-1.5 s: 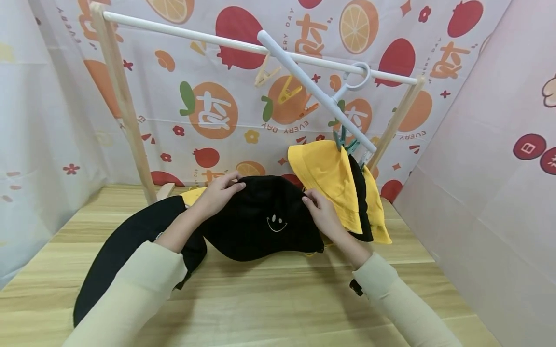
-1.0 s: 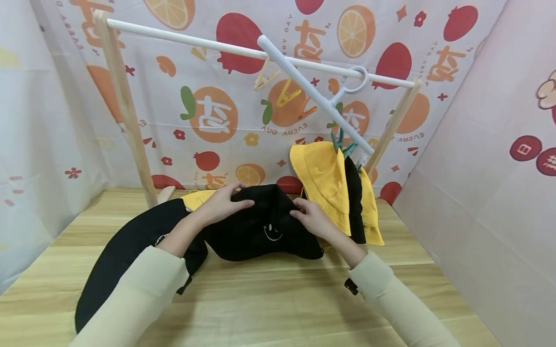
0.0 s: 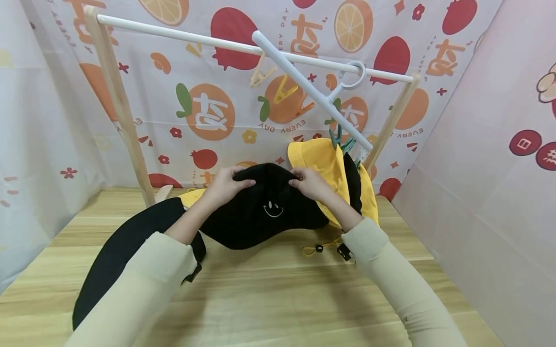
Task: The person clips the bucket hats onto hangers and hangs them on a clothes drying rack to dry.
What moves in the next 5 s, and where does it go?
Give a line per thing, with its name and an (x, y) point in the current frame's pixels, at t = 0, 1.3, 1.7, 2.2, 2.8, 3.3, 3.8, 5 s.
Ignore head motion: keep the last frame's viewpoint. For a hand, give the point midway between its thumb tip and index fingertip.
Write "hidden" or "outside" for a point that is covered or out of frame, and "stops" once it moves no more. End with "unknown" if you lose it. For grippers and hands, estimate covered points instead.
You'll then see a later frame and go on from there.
black bucket hat with smiley face: (262, 205) (266, 157) (270, 151) (281, 155) (288, 167) (289, 172) (284, 166) (277, 163)
yellow bucket hat with green sprout: (194, 198) (194, 198) (194, 198) (194, 198) (194, 198) (194, 198) (194, 198) (217, 200)
left hand: (238, 179) (240, 124) (246, 122) (261, 126) (279, 144) (279, 136) (277, 147) (193, 210)
right hand: (273, 182) (287, 105) (288, 105) (287, 105) (289, 115) (289, 113) (286, 123) (205, 218)

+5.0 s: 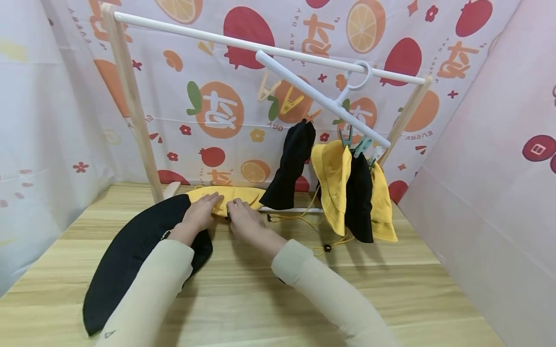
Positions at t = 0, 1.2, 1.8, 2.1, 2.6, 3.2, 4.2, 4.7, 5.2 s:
yellow bucket hat with green sprout: (226, 199) (230, 189) (219, 187) (221, 206) (222, 192) (185, 167) (250, 162) (251, 163) (261, 162)
left hand: (201, 207) (209, 186) (208, 173) (207, 170) (200, 153) (160, 134) (232, 134) (234, 134) (238, 131)

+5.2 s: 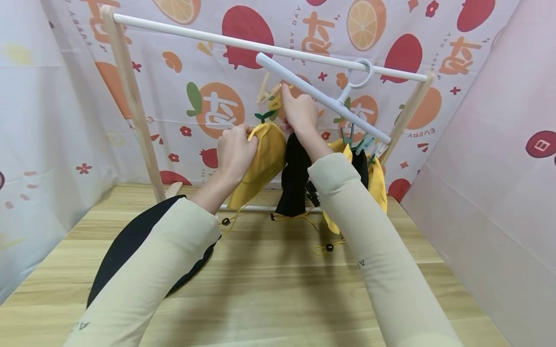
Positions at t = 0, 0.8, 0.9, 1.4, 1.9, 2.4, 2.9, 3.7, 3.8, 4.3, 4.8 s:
yellow bucket hat with green sprout: (262, 162) (268, 157) (267, 157) (261, 167) (268, 185) (267, 184) (253, 149) stops
black bucket hat with white script: (137, 243) (137, 243) (137, 243) (137, 243) (137, 243) (137, 243) (137, 243) (165, 258) (166, 258) (165, 255) (174, 257)
pale blue hanger with clips: (326, 99) (323, 105) (322, 105) (309, 108) (307, 107) stops
left hand: (238, 132) (246, 132) (246, 132) (245, 141) (250, 150) (245, 150) (207, 158) (181, 220) (182, 227) (186, 237) (189, 212)
right hand: (268, 97) (268, 105) (266, 107) (253, 117) (250, 128) (249, 132) (219, 155) (197, 253) (195, 256) (184, 260) (192, 248)

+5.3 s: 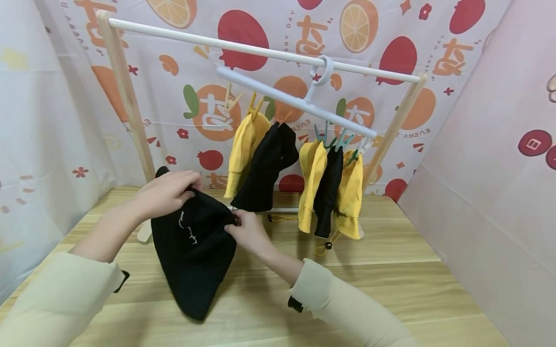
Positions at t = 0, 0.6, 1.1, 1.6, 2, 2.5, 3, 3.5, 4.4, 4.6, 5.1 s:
black bucket hat with white script: (193, 246) (215, 256) (168, 245) (123, 226) (144, 194) (192, 174) (202, 179) (203, 181) (208, 186) stops
left hand: (181, 192) (179, 220) (152, 214) (109, 190) (119, 164) (170, 139) (185, 145) (190, 147) (191, 158) (189, 160) (193, 158)
right hand: (208, 223) (196, 217) (178, 201) (202, 154) (218, 113) (218, 100) (207, 96) (204, 95) (224, 107) (223, 107) (221, 103)

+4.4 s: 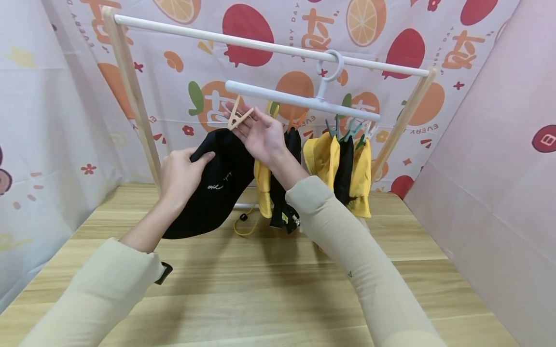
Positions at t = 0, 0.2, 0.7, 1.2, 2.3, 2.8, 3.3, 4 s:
black bucket hat with white script: (213, 183) (211, 185) (214, 187) (217, 186) (226, 181) (206, 177) (177, 167) (175, 174)
pale blue hanger with clips: (307, 102) (306, 103) (305, 102) (306, 103) (307, 105) (297, 102) (267, 99) (270, 98)
left hand: (196, 155) (194, 156) (199, 155) (198, 155) (212, 148) (185, 149) (161, 137) unknown
right hand: (229, 104) (228, 104) (226, 100) (225, 101) (225, 105) (261, 131) (330, 128) unknown

